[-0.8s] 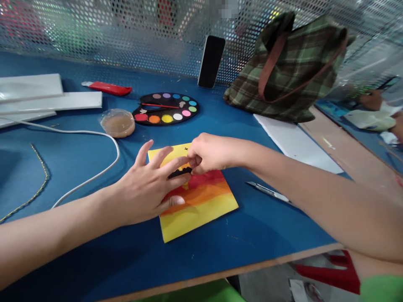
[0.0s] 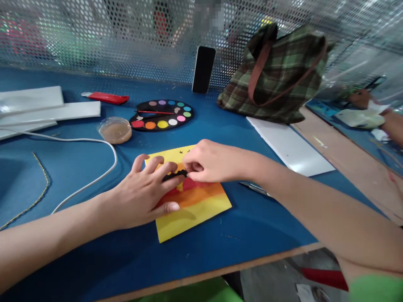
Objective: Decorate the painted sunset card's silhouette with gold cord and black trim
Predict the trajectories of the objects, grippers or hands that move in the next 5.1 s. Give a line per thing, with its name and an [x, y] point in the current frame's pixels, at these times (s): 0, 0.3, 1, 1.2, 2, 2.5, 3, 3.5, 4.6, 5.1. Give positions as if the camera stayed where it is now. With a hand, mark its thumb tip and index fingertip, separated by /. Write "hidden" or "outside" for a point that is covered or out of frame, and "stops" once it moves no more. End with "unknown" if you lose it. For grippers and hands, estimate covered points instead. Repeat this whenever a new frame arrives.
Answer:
short gold and black cord: [185, 176] [174, 182] [174, 182] [174, 182] [185, 178] [184, 178] [184, 176] hidden [186, 179] [189, 178]
left hand: [181, 203]/[183, 179] [178, 188]/[181, 172] [142, 145]/[151, 130] [151, 155]/[158, 142] [168, 191]/[181, 183] [166, 192]/[184, 181] [172, 192]/[180, 187] [174, 193]/[181, 188] [177, 194]/[185, 184] [182, 183]/[187, 178]
right hand: [194, 174]/[198, 180] [229, 208]/[230, 211] [262, 234]/[231, 225] [259, 229]/[232, 225] [191, 172]/[194, 177] [192, 169]/[191, 177] [196, 167]/[197, 181] [194, 167]/[197, 181] [241, 237]/[242, 251] [242, 200]/[237, 215]

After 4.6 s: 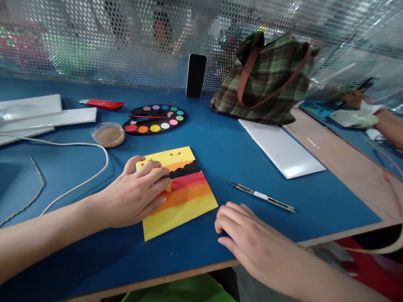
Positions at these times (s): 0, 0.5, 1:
left hand: [163, 193]/[172, 184] [167, 183]/[174, 178] [171, 163]/[175, 172]
right hand: [223, 234]/[225, 247] [224, 198]/[218, 213] [194, 165]/[189, 174]

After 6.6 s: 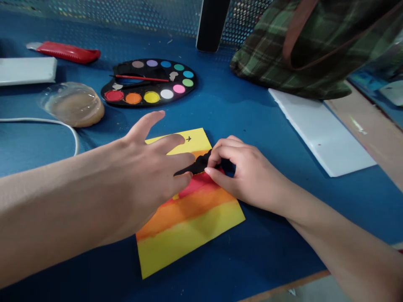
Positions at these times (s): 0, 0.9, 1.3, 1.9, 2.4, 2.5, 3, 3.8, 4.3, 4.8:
right hand: [210, 166]/[213, 171] [204, 167]/[216, 156] [205, 167]/[214, 160] [199, 173]/[210, 156] [199, 174]/[208, 154] [198, 174]/[209, 153] [197, 174]/[209, 153] [201, 172]/[213, 152] stops

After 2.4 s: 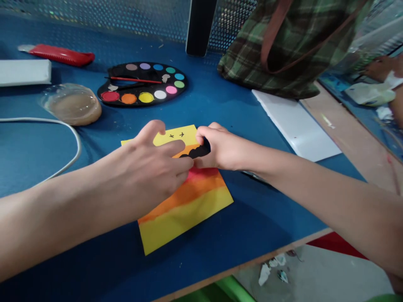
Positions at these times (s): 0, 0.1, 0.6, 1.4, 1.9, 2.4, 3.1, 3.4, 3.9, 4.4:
left hand: [161, 168]/[162, 185] [162, 169]/[164, 184] [163, 172]/[170, 181] [165, 169]/[168, 181] [173, 171]/[175, 178] [167, 173]/[176, 176] [162, 170]/[179, 169] [163, 171]/[168, 169] [158, 166]/[159, 182] [159, 168]/[167, 183]
right hand: [193, 165]/[200, 147] [192, 166]/[201, 145] [191, 165]/[201, 146] [194, 163]/[205, 144] [195, 163]/[207, 145] stops

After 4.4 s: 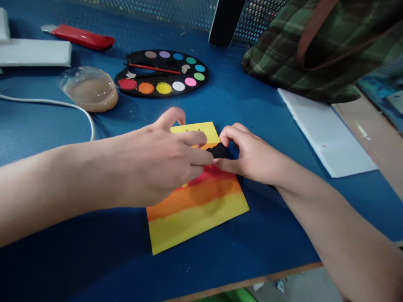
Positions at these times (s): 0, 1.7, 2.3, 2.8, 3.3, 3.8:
left hand: [174, 166]/[180, 183] [191, 175]/[188, 183] [195, 178]/[184, 188] [195, 181]/[189, 183] [194, 180]/[200, 176] [191, 183]/[196, 179]
right hand: [213, 161]/[226, 149] [216, 161]/[227, 146] [213, 162]/[223, 145] [216, 161]/[226, 147] [219, 156]/[228, 162] [217, 157]/[227, 162]

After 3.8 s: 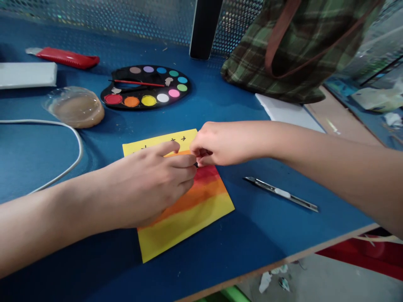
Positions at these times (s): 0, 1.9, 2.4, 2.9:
left hand: [177, 187]/[183, 183] [184, 183]/[188, 180] [181, 187]/[195, 176] unknown

